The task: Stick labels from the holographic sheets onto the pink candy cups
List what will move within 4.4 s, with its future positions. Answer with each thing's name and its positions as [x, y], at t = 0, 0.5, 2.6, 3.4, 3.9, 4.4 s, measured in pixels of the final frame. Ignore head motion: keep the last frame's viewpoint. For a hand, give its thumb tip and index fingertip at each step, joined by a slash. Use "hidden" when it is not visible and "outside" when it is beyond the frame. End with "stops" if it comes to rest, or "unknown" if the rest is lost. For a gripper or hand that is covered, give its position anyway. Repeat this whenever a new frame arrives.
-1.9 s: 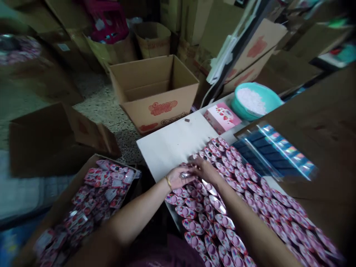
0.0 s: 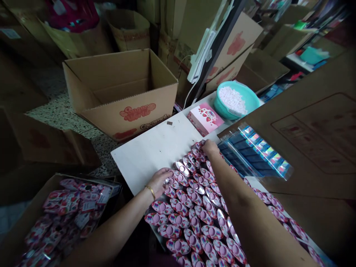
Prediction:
left hand: [174, 173]/[172, 172] [180, 175]/[180, 175] [120, 211]/[125, 206] unknown
right hand: [202, 148]/[206, 144] [193, 168]/[191, 168] [189, 165]/[193, 159] outside unknown

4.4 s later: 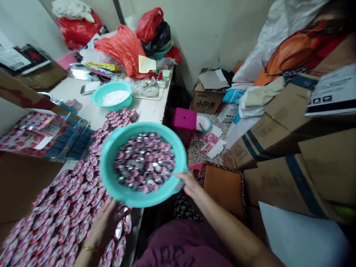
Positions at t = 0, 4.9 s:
right hand: [175, 176]/[175, 172] [168, 80]/[170, 85]

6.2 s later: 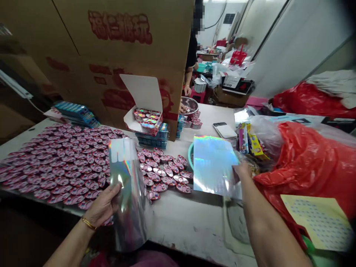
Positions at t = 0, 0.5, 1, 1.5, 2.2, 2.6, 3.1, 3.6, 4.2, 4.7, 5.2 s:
holographic label sheet with a row of white strips: [128, 194] [140, 192] [106, 186] [94, 181] [116, 189] [115, 193] [115, 199] [113, 190] stops
left hand: [124, 190]/[123, 185] [116, 191]/[115, 192] [83, 180]/[82, 180] unknown

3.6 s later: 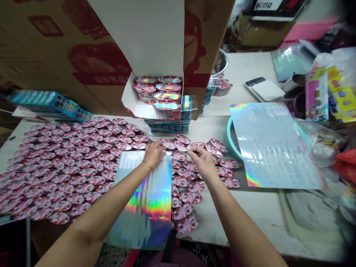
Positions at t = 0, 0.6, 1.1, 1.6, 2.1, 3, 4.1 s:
small holographic label strip: [191, 151] [182, 138] stops
left hand: [167, 150]/[169, 149] [178, 137]/[177, 133] [176, 134]/[176, 130] [159, 150]/[158, 151] [161, 150]/[159, 151] [161, 152]/[160, 153] [161, 153]/[160, 156]
right hand: [187, 152]/[186, 154] [190, 140]/[190, 143] [192, 138]/[191, 139] [164, 152]/[162, 150] [166, 155]/[165, 151] [167, 159]/[165, 156] [167, 160]/[165, 157]

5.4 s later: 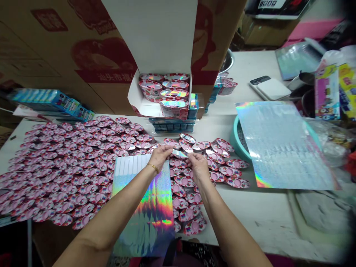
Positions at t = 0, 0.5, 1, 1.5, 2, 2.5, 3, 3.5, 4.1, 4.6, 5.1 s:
holographic label sheet with a row of white strips: [144, 204] [144, 204] [144, 204] [139, 205] [127, 203] [105, 217] [94, 249] [102, 240] [152, 202] [164, 204] [164, 204]
small holographic label strip: [180, 154] [186, 146] stops
left hand: [176, 149]/[175, 147] [182, 142]/[182, 136] [178, 140]/[177, 132] [119, 175]/[113, 169] [99, 177]/[95, 160] [63, 202]/[74, 175] outside [15, 258]/[36, 240] [139, 168]/[139, 156] [177, 168]/[175, 173] [177, 167]/[176, 166]
right hand: [188, 153]/[188, 154] [194, 151]/[194, 149] [194, 149]/[192, 148] [165, 173]/[169, 168] [159, 161]/[166, 146] [161, 187]/[167, 157] [89, 266]/[86, 220] [150, 226]/[148, 223] [174, 169]/[175, 174] [187, 174]/[181, 165] [192, 171]/[189, 174]

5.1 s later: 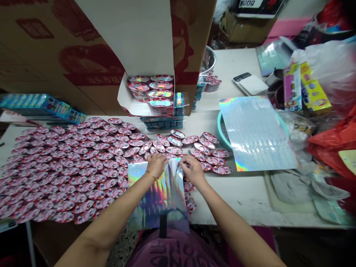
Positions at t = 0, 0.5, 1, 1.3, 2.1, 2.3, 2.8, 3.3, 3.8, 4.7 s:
small holographic label strip: [180, 165] [184, 146] [191, 139] stops
small holographic label strip: hidden hidden hidden hidden hidden hidden hidden hidden [168, 164] [174, 150]
left hand: [168, 161]/[167, 160] [180, 146]/[179, 143] [186, 140]/[184, 137] [184, 140]/[183, 137] [173, 157]/[170, 152] [166, 165]/[164, 161] [168, 162]/[166, 161] [168, 161]/[166, 161] [167, 161]/[166, 161] [168, 149]/[168, 145]
right hand: [180, 162]/[178, 165] [191, 142]/[191, 144] [198, 137]/[196, 138] [198, 136]/[197, 138] [191, 139]/[191, 137] [174, 160]/[172, 157] [173, 165]/[171, 163] [173, 164]/[172, 164] [173, 167]/[171, 168] [180, 150]/[180, 152]

